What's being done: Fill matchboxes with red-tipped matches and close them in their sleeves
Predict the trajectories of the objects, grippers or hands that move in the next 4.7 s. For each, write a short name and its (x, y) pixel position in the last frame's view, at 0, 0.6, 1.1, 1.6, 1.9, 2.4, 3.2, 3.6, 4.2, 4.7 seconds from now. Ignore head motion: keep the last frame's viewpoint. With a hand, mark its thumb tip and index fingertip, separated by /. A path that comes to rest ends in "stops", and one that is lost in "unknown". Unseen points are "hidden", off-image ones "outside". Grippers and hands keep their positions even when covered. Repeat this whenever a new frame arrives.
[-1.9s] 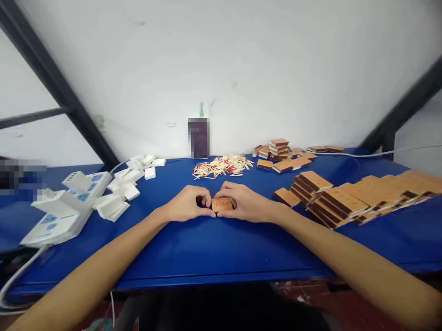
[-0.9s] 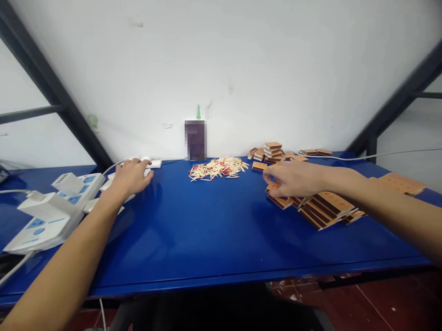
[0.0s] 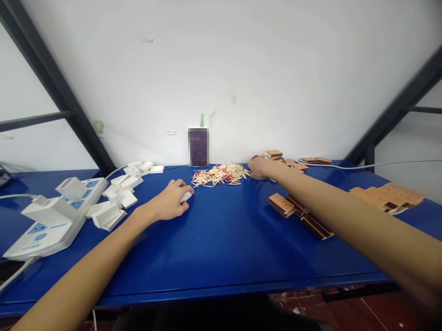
white matchbox tray: (186, 196) (204, 212) (211, 234) stops
orange matchbox sleeve: (257, 173) (254, 207) stops
bunch of red-tipped matches: hidden hidden (237, 175) (220, 193) (211, 206) (214, 204) (212, 205) (214, 205) (212, 201) (212, 200)
left hand: (185, 204)/(194, 195) (213, 207)/(210, 207) (221, 223)/(228, 224) (204, 194)/(206, 201) (203, 197)/(205, 200) (207, 206)/(212, 199) (203, 201)/(211, 204) (197, 204)/(208, 210) (203, 214)/(209, 210) (202, 209)/(208, 208)
right hand: (255, 177)/(252, 174) (247, 208)/(234, 193) (237, 178)/(234, 174) (221, 195)/(221, 197) (210, 208)/(207, 207) (219, 210)/(216, 205) (222, 209)/(220, 211) (222, 210)/(224, 213) (220, 207)/(218, 209) (222, 211)/(218, 216)

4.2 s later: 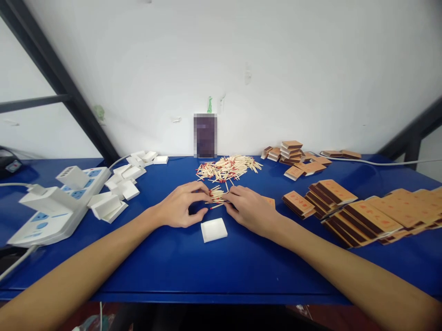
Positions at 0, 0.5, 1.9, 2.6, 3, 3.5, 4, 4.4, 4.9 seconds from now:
left hand: (207, 210)/(214, 206) (206, 204)/(212, 204) (209, 203)/(212, 201) (204, 220)/(207, 216) (212, 219)/(215, 215) (208, 219)/(211, 216) (214, 216)/(214, 211) (215, 214)/(209, 210) (198, 216)/(211, 211)
right hand: (226, 202)/(224, 204) (228, 208)/(223, 212) (220, 213)/(212, 216) (227, 207)/(222, 202) (227, 197)/(226, 198) (227, 201)/(224, 202) (226, 206)/(218, 205) (226, 206)/(217, 207) (228, 209)/(219, 210)

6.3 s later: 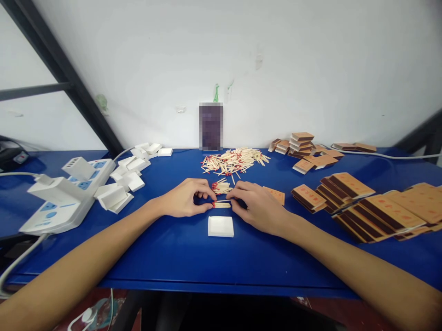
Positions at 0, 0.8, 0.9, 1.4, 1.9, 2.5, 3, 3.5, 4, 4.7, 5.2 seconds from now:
left hand: (212, 206)/(217, 204) (207, 201)/(215, 204) (206, 202)/(215, 204) (206, 203)/(215, 206) (210, 194)/(201, 192) (212, 201)/(207, 204) (210, 194)/(216, 196) (209, 194)/(217, 196) (208, 193)/(217, 193) (209, 195)/(218, 197) (216, 204)/(218, 201)
right hand: (233, 200)/(228, 202) (227, 205)/(223, 205) (226, 206)/(224, 206) (227, 205)/(224, 206) (225, 215)/(222, 216) (228, 192)/(226, 194) (230, 196)/(228, 199) (230, 198)/(227, 199) (230, 198)/(223, 194) (230, 199)/(227, 203) (238, 199)/(230, 198)

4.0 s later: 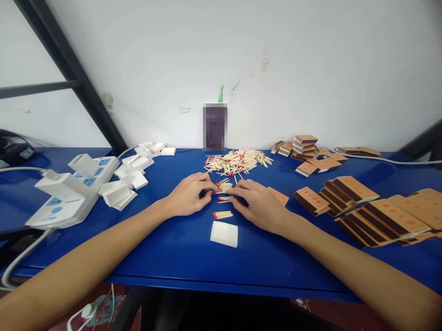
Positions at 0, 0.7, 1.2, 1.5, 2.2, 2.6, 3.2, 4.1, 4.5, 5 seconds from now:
left hand: (211, 192)/(219, 193) (211, 195)/(221, 197) (219, 204)/(220, 201) (218, 203)/(221, 201) (215, 194)/(219, 195) (217, 192)/(214, 194) (218, 194)/(218, 196) stops
right hand: (232, 198)/(226, 195) (232, 200)/(230, 203) (241, 200)/(233, 199) (237, 198)/(231, 200) (230, 203)/(229, 206) (229, 203)/(227, 205) (234, 192)/(228, 190) (231, 195)/(229, 197) (232, 196)/(227, 198) (233, 194)/(227, 193)

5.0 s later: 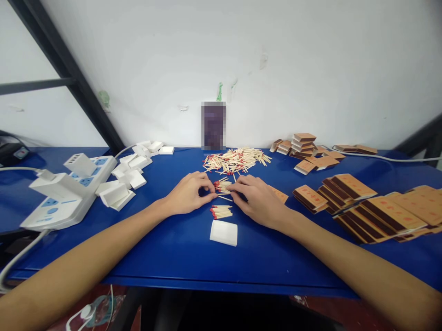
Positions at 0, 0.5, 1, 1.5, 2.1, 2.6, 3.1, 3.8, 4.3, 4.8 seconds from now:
left hand: (217, 195)/(214, 195) (217, 195)/(220, 191) (218, 196)/(222, 196) (217, 196)/(222, 194) (218, 194)/(222, 189) (213, 193)/(216, 194) (218, 196)/(215, 196) (214, 196)/(218, 194) stops
right hand: (232, 192)/(226, 191) (232, 193)/(228, 196) (232, 193)/(224, 192) (232, 194)/(228, 196) stops

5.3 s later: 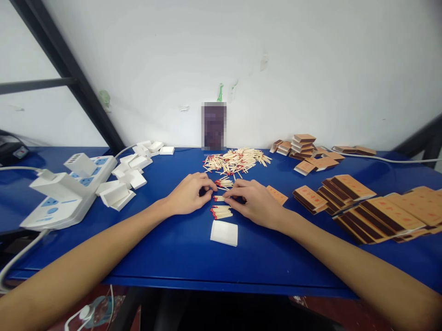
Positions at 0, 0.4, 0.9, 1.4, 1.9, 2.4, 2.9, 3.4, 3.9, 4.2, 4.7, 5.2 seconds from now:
right hand: (226, 199)/(224, 201) (234, 194)/(225, 196) (235, 191)/(230, 193) (235, 192)/(235, 196) (232, 188)/(232, 193) (231, 189)/(224, 186) (231, 189)/(223, 189) (229, 188)/(225, 189) (229, 188)/(224, 189) (229, 189)/(226, 192) stops

